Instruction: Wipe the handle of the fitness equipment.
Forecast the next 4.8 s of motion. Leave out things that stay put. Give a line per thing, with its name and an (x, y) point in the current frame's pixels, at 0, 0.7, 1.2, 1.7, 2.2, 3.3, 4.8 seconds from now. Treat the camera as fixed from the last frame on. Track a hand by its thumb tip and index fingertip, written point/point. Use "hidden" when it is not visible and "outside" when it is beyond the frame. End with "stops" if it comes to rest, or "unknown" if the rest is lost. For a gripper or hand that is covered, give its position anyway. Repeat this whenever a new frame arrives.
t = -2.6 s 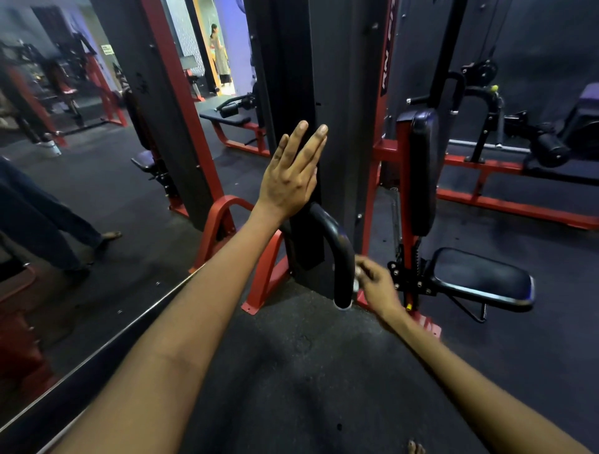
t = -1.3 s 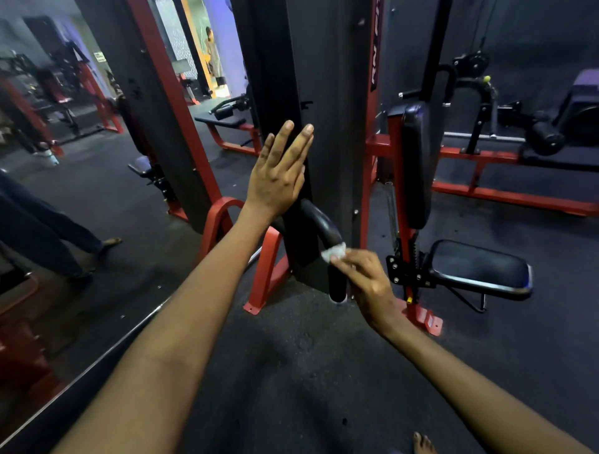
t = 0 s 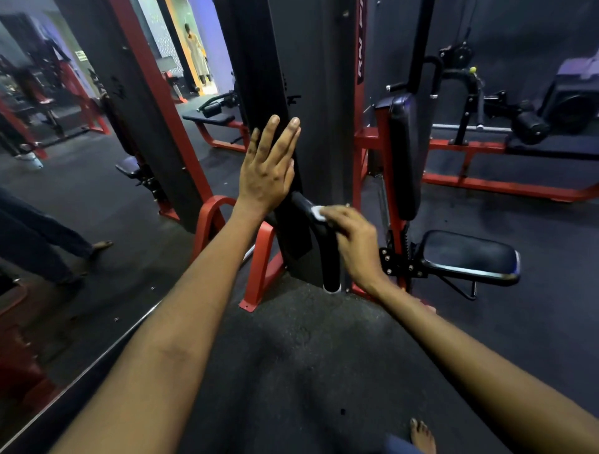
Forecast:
small white wipe: (318, 213) (339, 288) (316, 224) (311, 239) (299, 216) (252, 274) (205, 185)
left hand: (286, 156)/(291, 122) (282, 159)/(287, 125) (282, 160)/(286, 126) (283, 161)/(287, 128) (281, 159)/(285, 126) (223, 309)/(199, 290) (187, 195)/(189, 188)
right hand: (337, 225)/(327, 207) (335, 280)/(329, 282) (328, 243)/(323, 237) (313, 253)/(308, 244) (312, 232)/(300, 221) (268, 274)/(258, 271) (211, 188)/(210, 191)

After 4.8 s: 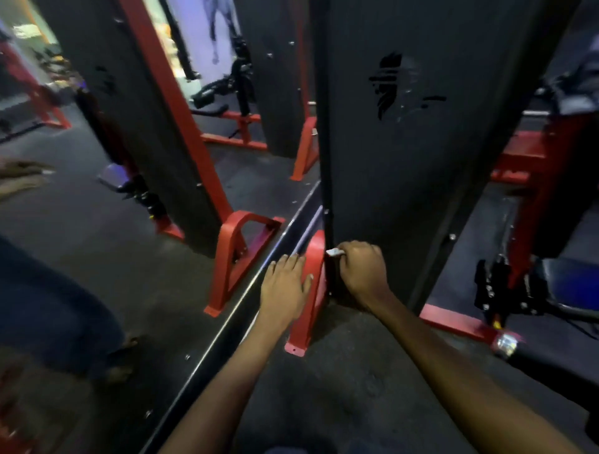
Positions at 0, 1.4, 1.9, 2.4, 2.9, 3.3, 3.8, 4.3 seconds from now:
small white wipe: (334, 252) (566, 382) (558, 360) (550, 340) (561, 354) (569, 368) outside (545, 345)
left hand: (308, 272)/(301, 253) outside unknown
right hand: (347, 258)/(342, 261) (574, 416)/(566, 375) unknown

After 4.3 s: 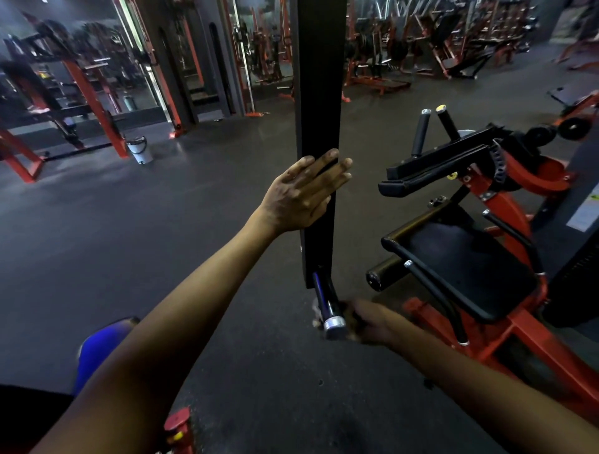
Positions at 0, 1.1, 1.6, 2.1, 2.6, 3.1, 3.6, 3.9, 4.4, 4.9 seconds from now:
small white wipe: (317, 312) (326, 315) (332, 294) (338, 274) (394, 251) (461, 253) (416, 201) (368, 177) (289, 161) (207, 173)
left hand: (326, 185)/(348, 163) (326, 187)/(348, 164) (325, 187)/(345, 164) (326, 189)/(345, 165) (368, 223)/(365, 191) (427, 245)/(406, 226) (397, 211)/(378, 205) (361, 187)/(345, 185) (287, 164)/(272, 167) (210, 181)/(195, 188)
right hand: (332, 320)/(319, 316) (321, 326)/(326, 319) (350, 333)/(343, 346) (333, 273)/(332, 292) (406, 249)/(397, 248) (477, 245)/(466, 244) (425, 195)/(418, 196) (375, 170)/(369, 172) (290, 153)/(287, 156) (209, 167)/(210, 171)

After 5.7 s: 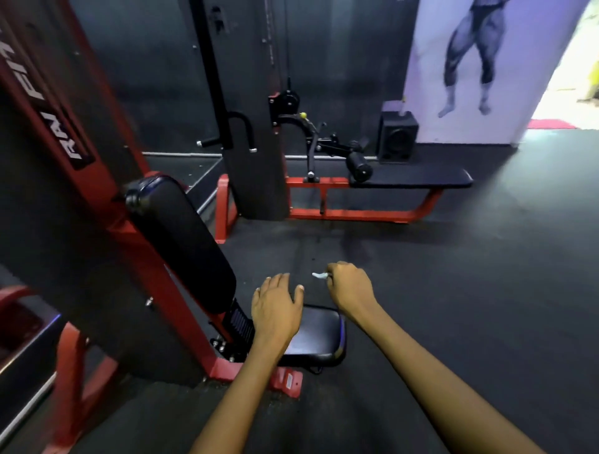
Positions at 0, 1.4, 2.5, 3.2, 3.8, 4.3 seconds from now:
small white wipe: (320, 275) (298, 137) (234, 109) (235, 110) (235, 111) (225, 108)
left hand: (297, 285)/(284, 273) (292, 138)/(279, 134) (215, 86)/(212, 70) (213, 86)/(211, 73) (213, 88)/(213, 69) (213, 90)/(210, 75)
right hand: (332, 272)/(331, 273) (302, 133)/(298, 136) (239, 113)/(234, 109) (235, 112)/(231, 118) (238, 112)/(233, 112) (231, 111)/(224, 109)

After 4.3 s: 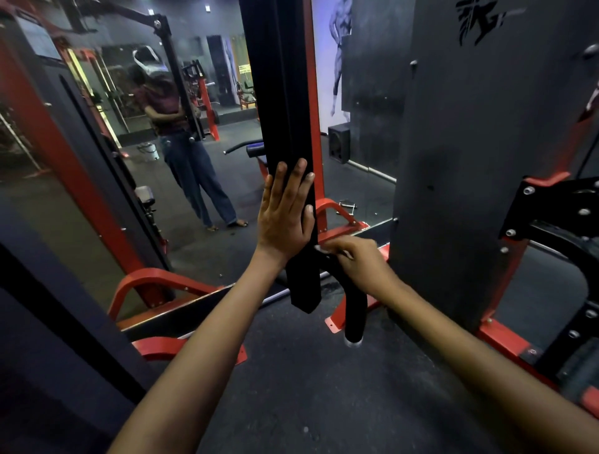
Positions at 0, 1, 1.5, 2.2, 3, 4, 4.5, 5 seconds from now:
small white wipe: (321, 248) (330, 253) (370, 304) (330, 262) (371, 262) (367, 342) (370, 301) (333, 298)
right hand: (337, 258)/(318, 248) (353, 267)/(336, 257) (367, 306)/(354, 302) (350, 286)/(338, 268) (373, 282)/(364, 267) (369, 329)/(357, 332) (372, 300)/(365, 290) (345, 301)/(340, 293)

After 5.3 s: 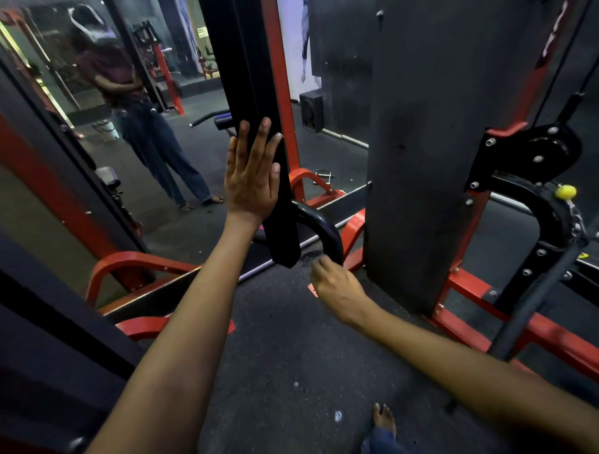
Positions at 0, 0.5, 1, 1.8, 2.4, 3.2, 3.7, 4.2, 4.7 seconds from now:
small white wipe: (328, 246) (356, 239) (340, 225) hidden hidden (285, 214) (313, 213) (344, 273) (342, 276)
left hand: (269, 160)/(270, 129) (270, 162)/(270, 128) (275, 161)/(269, 131) (273, 166)/(269, 136) (271, 169)/(269, 138) (269, 172)/(267, 140) (269, 173)/(267, 141) (268, 176)/(265, 141) (261, 303)/(247, 271)
right hand: (324, 282)/(325, 286) (361, 250)/(352, 235) (349, 239)/(342, 227) (338, 262)/(324, 270) (339, 250)/(326, 241) (294, 230)/(284, 220) (327, 233)/(315, 224) (350, 267)/(339, 267) (357, 287)/(350, 280)

